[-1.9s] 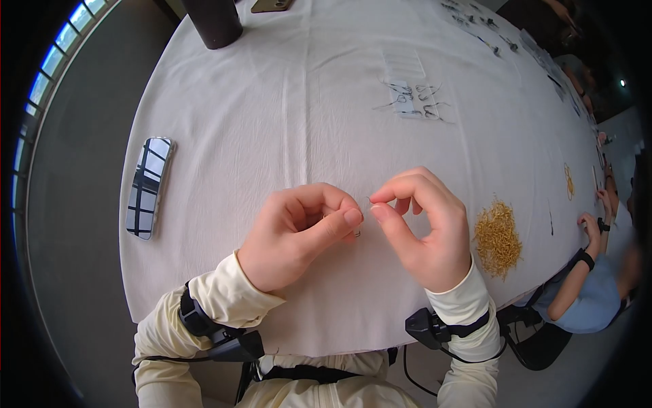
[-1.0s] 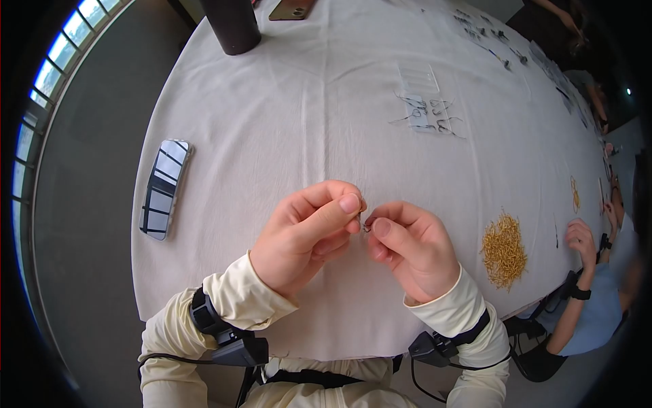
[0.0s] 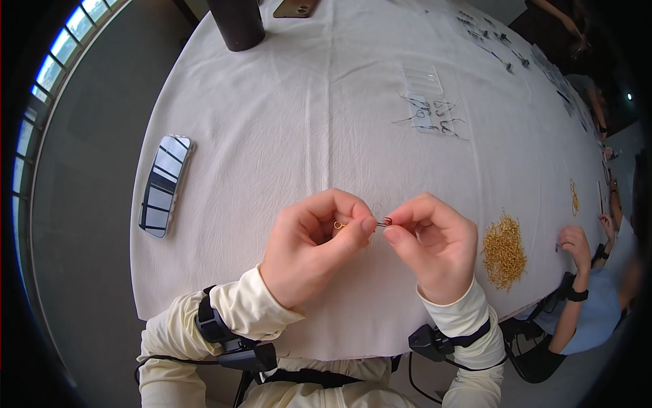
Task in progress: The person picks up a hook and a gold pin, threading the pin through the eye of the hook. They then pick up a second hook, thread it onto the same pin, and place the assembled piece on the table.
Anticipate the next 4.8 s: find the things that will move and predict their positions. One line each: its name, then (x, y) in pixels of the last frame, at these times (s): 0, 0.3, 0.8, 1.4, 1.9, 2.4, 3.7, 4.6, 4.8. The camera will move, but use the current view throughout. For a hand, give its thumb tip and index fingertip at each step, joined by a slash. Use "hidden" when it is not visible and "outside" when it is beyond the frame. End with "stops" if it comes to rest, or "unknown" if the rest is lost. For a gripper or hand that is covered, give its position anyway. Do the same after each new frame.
gold pin: (340, 224) (339, 224) (345, 230) (353, 232) (350, 231) (343, 227) (355, 234) hidden hidden
dark fishing hook with cord: (385, 222) (409, 209) (394, 219) (395, 217) (391, 220) (386, 224) (396, 226) (398, 215) (393, 217)
left hand: (369, 223)/(367, 226) (369, 221)/(367, 223) (370, 235)/(365, 232) (374, 233)/(372, 231) (375, 231)/(373, 229) (372, 229)/(369, 230) (375, 240)/(374, 237) stops
right hand: (388, 226)/(391, 222) (409, 214)/(409, 211) (395, 224)/(399, 223) (403, 221)/(399, 214) (396, 223)/(390, 217) (387, 235)/(387, 223) (396, 233)/(408, 230) (397, 226)/(407, 217) (397, 226)/(404, 219)

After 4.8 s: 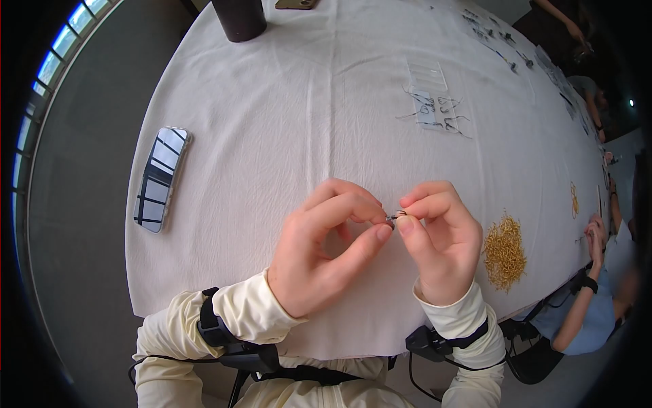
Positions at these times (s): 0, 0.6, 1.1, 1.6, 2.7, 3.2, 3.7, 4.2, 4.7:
dark fishing hook with cord: (397, 214) (398, 223) (397, 224) (399, 224) (391, 224) (379, 214) (370, 206) (374, 225) (386, 230)
left hand: (379, 234)/(377, 229) (378, 237)/(381, 231) (369, 241)/(379, 235) (378, 240)/(375, 236) (366, 236)/(379, 229) (350, 226)/(368, 218) (346, 224)/(354, 208) (354, 229)/(354, 224) (369, 237)/(369, 232)
right hand: (401, 223)/(408, 216) (406, 235)/(410, 237) (409, 242)/(410, 237) (407, 233)/(414, 231) (396, 236)/(404, 221) (399, 257)/(393, 223) (393, 255)/(377, 216) (395, 242)/(392, 218) (397, 238)/(404, 231)

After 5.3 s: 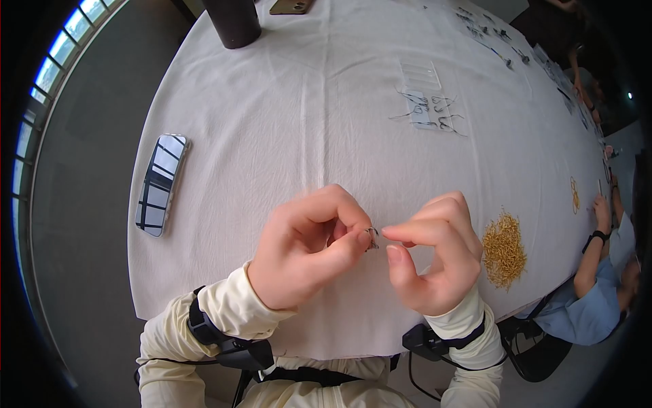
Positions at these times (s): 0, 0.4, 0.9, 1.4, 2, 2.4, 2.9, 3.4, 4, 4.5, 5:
dark fishing hook with cord: (372, 237) (377, 265) (392, 242) (378, 240) (379, 232) (381, 228) (379, 229) (380, 231) (381, 232) (390, 235) (388, 235)
left hand: (362, 241)/(363, 241) (365, 258)/(372, 269) (372, 238)/(370, 248) (357, 234)/(355, 231) (354, 235)/(362, 233) (350, 238)/(363, 236) (354, 235)/(364, 230) (362, 243)/(368, 232) (362, 245)/(372, 235) (369, 245)/(377, 237) (363, 242)/(370, 237)
right hand: (389, 245)/(392, 234) (376, 261)/(381, 248) (394, 243)/(401, 239) (386, 241)/(389, 240) (384, 236)/(399, 237) (384, 239)/(402, 243) (379, 241)/(394, 241) (380, 247)/(395, 241) (380, 245)/(398, 238) (381, 248)/(401, 242) (378, 250)/(401, 246)

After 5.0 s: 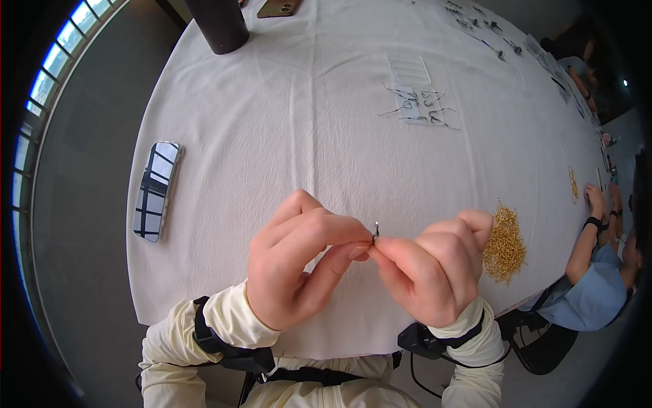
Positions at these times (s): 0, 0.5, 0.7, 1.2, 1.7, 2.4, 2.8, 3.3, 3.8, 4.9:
dark fishing hook with cord: (376, 233) (375, 234) (373, 234) (372, 232) (367, 237) (371, 238) (368, 242) (368, 245) (376, 226) (372, 241)
left hand: (351, 240)/(357, 235) (353, 247)/(363, 239) (357, 251)/(365, 239) (359, 248)/(357, 236) (351, 244)/(351, 235) (354, 233)/(354, 231) (353, 233)/(353, 232) (355, 234)/(356, 234) (355, 235)/(354, 232) (358, 235)/(364, 246)
right hand: (367, 248)/(388, 243) (375, 245)/(393, 242) (374, 247)/(392, 239) (373, 258)/(381, 235) (375, 251)/(381, 232) (385, 233)/(387, 233) (381, 240)/(386, 240) (381, 243)/(389, 244) (386, 231)/(393, 239) (379, 234)/(375, 225)

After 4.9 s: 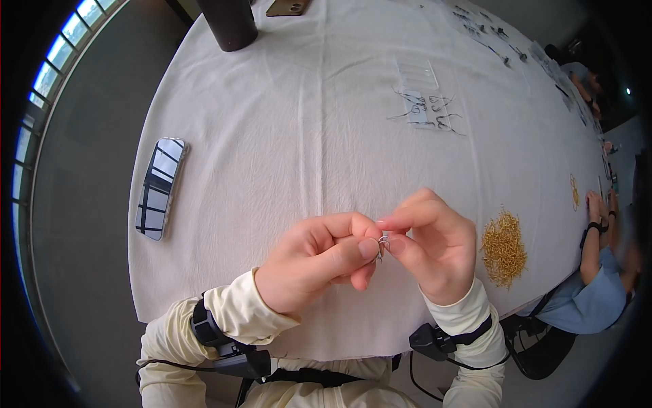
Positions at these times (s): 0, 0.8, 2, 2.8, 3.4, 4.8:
gold pin: hidden hidden hidden (387, 240) (351, 194) (366, 208)
dark fishing hook with cord: (382, 245) (406, 221) (405, 219) (439, 199) (404, 234) (380, 231)
left hand: (369, 239)/(374, 249) (376, 242)/(385, 244) (366, 231)/(369, 239) (377, 246)/(383, 243) (341, 200)/(343, 206) (356, 215)/(355, 215)
right hand: (388, 238)/(386, 229) (412, 218)/(404, 217) (407, 221)/(405, 216) (448, 192)/(440, 192) (412, 224)/(416, 218) (462, 139)/(466, 133)

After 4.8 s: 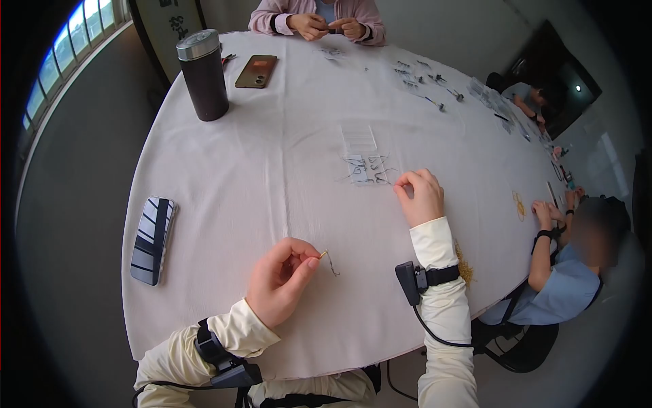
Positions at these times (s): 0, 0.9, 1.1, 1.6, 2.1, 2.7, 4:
dark fishing hook with cord: (334, 270) (325, 265) (325, 260) (326, 247) (327, 253) hidden hidden
dark fishing hook with cord: (382, 180) (384, 228) (373, 238) (342, 267) (341, 271) (342, 284) (335, 279)
left hand: (315, 260)/(315, 261) (317, 261)/(317, 262) (317, 261)/(317, 262) (316, 264)/(315, 263) (320, 269)/(319, 265) (319, 264)/(315, 260) (325, 276)/(324, 271)
right hand: (399, 188)/(401, 183) (403, 236)/(399, 228) (385, 245)/(384, 238) (345, 260)/(349, 258) (345, 263)/(349, 261) (344, 270)/(342, 268) (341, 272)/(342, 267)

